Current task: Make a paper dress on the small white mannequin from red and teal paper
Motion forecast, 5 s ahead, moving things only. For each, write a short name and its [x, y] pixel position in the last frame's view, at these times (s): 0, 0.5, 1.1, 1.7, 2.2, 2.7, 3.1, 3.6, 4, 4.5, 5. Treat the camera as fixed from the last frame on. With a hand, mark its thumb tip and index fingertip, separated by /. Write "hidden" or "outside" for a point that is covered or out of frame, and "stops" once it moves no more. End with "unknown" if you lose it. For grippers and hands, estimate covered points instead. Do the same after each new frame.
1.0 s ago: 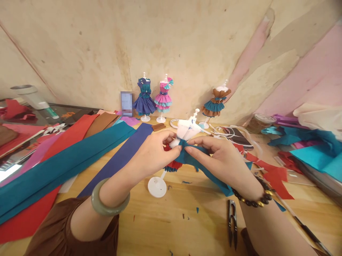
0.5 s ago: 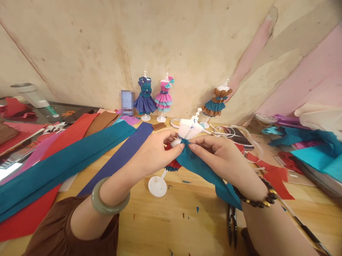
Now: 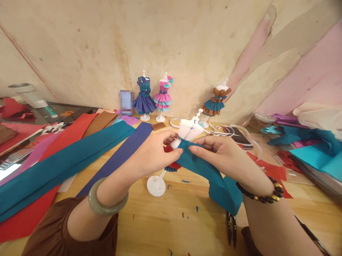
small white mannequin with red pleated skirt: [175, 149] [176, 150] [176, 149] [177, 150] [177, 150] [179, 151] [180, 152] [179, 155] [177, 158] [179, 158] [181, 154]
left hand: [181, 150]/[184, 146] [181, 152]/[183, 149] [182, 151]/[182, 149] [183, 152]/[183, 149] [183, 152]/[183, 149] [185, 154]/[186, 150] [187, 149]/[185, 146] [188, 146]/[184, 147] [179, 151]/[180, 152] [181, 149]/[182, 153] [186, 148]/[189, 147]
right hand: [189, 147]/[186, 152] [187, 148]/[185, 156] [187, 149]/[185, 152] [185, 148]/[186, 151] [185, 146]/[188, 151] [185, 148]/[192, 154] [185, 147]/[188, 151] [183, 148]/[189, 154] [181, 153]/[187, 158] [185, 155]/[185, 157] [188, 148]/[187, 155]

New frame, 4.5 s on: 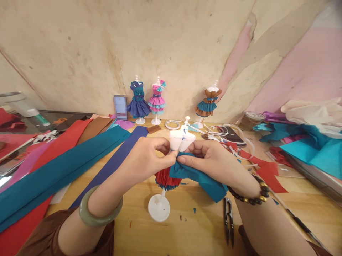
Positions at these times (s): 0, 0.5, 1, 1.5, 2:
small white mannequin with red pleated skirt: [173, 161] [175, 157] [172, 160] [163, 155] [162, 155]
teal paper strip: [201, 177] [201, 173] [201, 170] [182, 153] [182, 156]
left hand: [174, 152]/[176, 156] [179, 152]/[182, 150] [175, 148]/[175, 152] [164, 139]/[160, 147] [163, 140]/[157, 147]
right hand: [178, 158]/[179, 160] [181, 151]/[181, 158] [183, 144]/[187, 153] [181, 156]/[170, 152] [178, 166]/[165, 166]

